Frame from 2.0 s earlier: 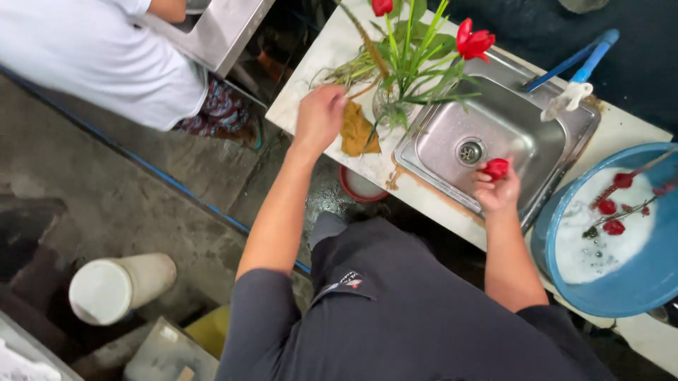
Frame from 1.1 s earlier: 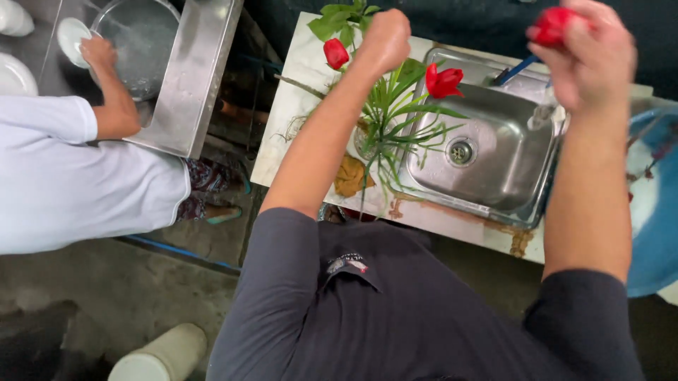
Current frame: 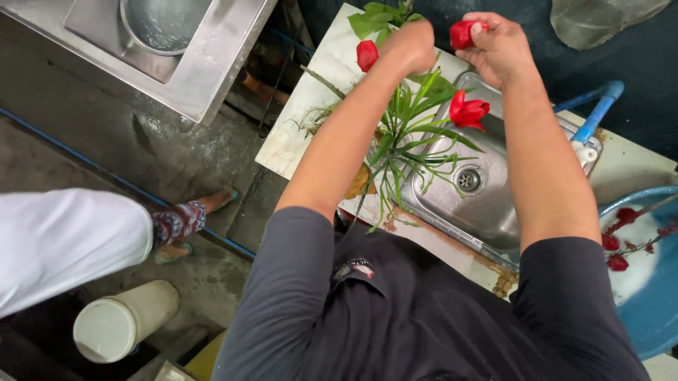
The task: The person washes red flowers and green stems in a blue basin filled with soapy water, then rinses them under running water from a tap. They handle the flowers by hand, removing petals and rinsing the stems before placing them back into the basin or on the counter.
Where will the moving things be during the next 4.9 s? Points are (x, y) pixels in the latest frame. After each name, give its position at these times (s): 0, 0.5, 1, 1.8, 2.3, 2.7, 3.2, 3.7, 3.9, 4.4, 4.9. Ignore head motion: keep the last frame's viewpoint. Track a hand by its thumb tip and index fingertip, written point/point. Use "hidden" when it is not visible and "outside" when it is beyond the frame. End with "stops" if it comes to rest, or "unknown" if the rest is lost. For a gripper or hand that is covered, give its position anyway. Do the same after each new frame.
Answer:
red tulip head: (464, 34) (437, 37) (434, 52) (436, 51) (436, 51) (436, 52) (438, 53) (441, 52) stops
bunch of green stems: (405, 119) (411, 119) (412, 116) (414, 116) (414, 116) (412, 118) (410, 118) (415, 114) stops
left hand: (423, 56)/(426, 50) (401, 89)/(412, 91) (414, 83)/(422, 86) (418, 82)/(424, 78) (416, 83)/(427, 66) (422, 79)/(428, 69) (423, 79)/(430, 70) (426, 75)/(428, 91) (428, 75)/(433, 86) (424, 84)/(434, 84) (428, 72)/(434, 68)
right hand: (469, 29)/(466, 19) (437, 34)/(429, 29) (431, 48)/(423, 46) (431, 48)/(426, 47) (430, 57)/(425, 47) (433, 55)/(426, 47) (436, 56)/(432, 46) (438, 54)/(442, 50) (438, 55)/(444, 54) (440, 54)/(444, 54) (441, 46)/(448, 55)

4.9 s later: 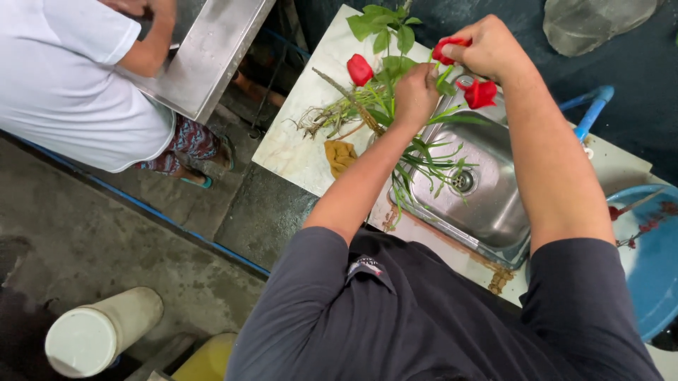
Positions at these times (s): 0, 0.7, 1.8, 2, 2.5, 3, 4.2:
bunch of green stems: (420, 111) (417, 113) (418, 114) (418, 112) (415, 110) (408, 114) (404, 120)
left hand: (430, 72)/(436, 68) (435, 79)/(437, 75) (441, 75)/(443, 74) (439, 74)/(440, 76) (436, 78)/(436, 79) (440, 83)/(419, 55) (256, 204)/(256, 200)
right hand: (445, 47)/(451, 55) (456, 49)/(452, 49) (448, 57)/(451, 60) (451, 56)/(448, 47) (446, 62)/(448, 27) (479, 20)/(479, 40) (583, 260)/(602, 246)

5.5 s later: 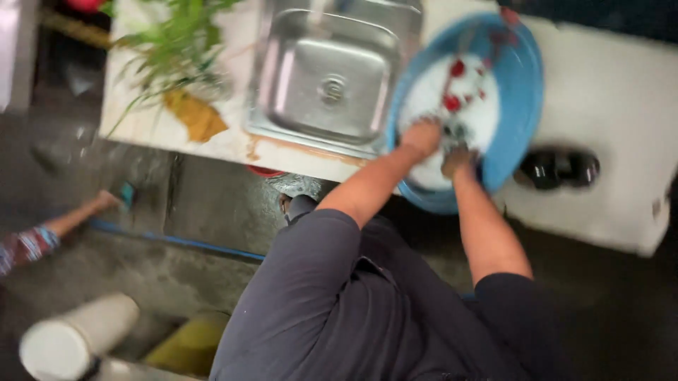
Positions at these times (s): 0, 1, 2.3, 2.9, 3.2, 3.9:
red tulip head: hidden (381, 77) (346, 73) (352, 55) (350, 65) (368, 67)
white tap handle: outside outside outside (360, 0) (355, 4) outside
left hand: (439, 136)/(433, 130) (397, 75)/(397, 77) (337, 60)/(343, 64) (362, 50)/(356, 49) (347, 62)/(345, 55) (372, 68)/(370, 78)
right hand: (448, 155)/(457, 152) (389, 83)/(409, 55) (334, 29)/(341, 33) (388, 8)/outside (375, 9)/outside (382, 48)/(377, 76)

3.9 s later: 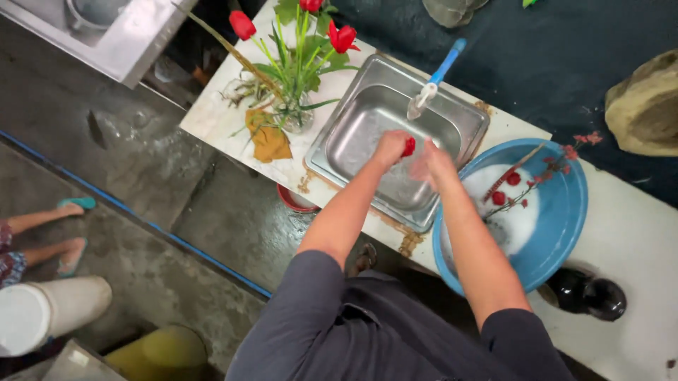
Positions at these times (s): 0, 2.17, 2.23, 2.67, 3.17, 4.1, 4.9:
red tulip head: (408, 146) outside outside (192, 368) (227, 254) (297, 188) (364, 176)
left hand: (413, 148)/(409, 155) outside outside (181, 359)/(184, 363) (208, 247)/(212, 245) (154, 314)/(135, 298) (168, 224)/(168, 214)
right hand: (427, 135)/(415, 155) (412, 110)/(412, 121) (416, 112)/(420, 123) (394, 97)/(390, 95) (306, 214)/(308, 217) (293, 190)/(285, 192) (367, 174)/(364, 171)

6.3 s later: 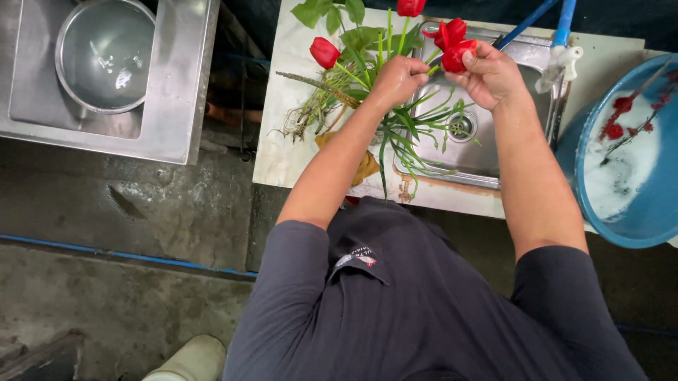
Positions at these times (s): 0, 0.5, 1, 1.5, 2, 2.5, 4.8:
red tulip head: (458, 57) (452, 62) (452, 63) (453, 57) (446, 48) stops
red tulip head: (613, 131) (613, 131) (613, 131) (613, 131) (613, 131) (613, 131) (600, 157)
left hand: (428, 78)/(432, 75) (434, 77)/(428, 90) (422, 79)/(436, 81) (430, 82)/(436, 81) (411, 70)/(423, 61) (275, 144)/(280, 139) (623, 162)/(608, 170)
right hand: (461, 57)/(459, 46) (454, 65)/(453, 52) (442, 74)/(448, 60) (466, 56)/(476, 38) (545, 93)/(553, 87) (619, 183)/(623, 187) (610, 142)/(604, 142)

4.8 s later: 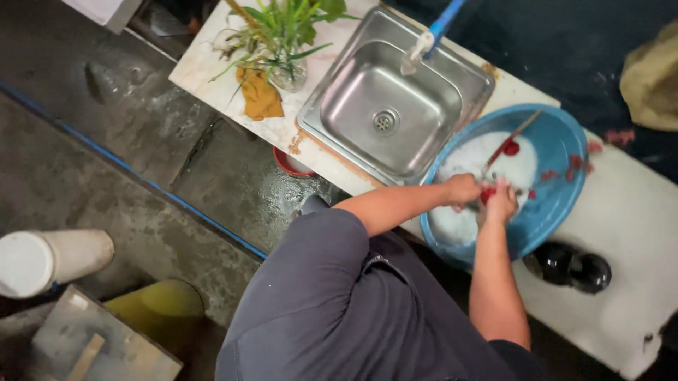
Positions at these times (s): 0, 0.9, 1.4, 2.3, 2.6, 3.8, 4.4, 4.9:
red tulip head: (488, 194) (279, 176) (115, 162) (332, 124) (402, 111) hidden (437, 105) (203, 145)
white tap handle: (422, 45) hidden hidden hidden (449, 49) (460, 77) (460, 59) (443, 67)
left hand: (485, 191)/(477, 198) (331, 154)/(333, 151) (124, 150)/(127, 156) (354, 172)/(337, 174) (416, 103)/(418, 106) (428, 86)/(429, 86) (439, 86)/(441, 98) (206, 153)/(211, 151)
right hand: (502, 183)/(499, 183) (418, 186)/(420, 180) (474, 323)/(479, 320) (431, 63)/(445, 60) (439, 62)/(451, 44) (470, 88)/(464, 84) (448, 73)/(463, 57) (443, 135)/(461, 124)

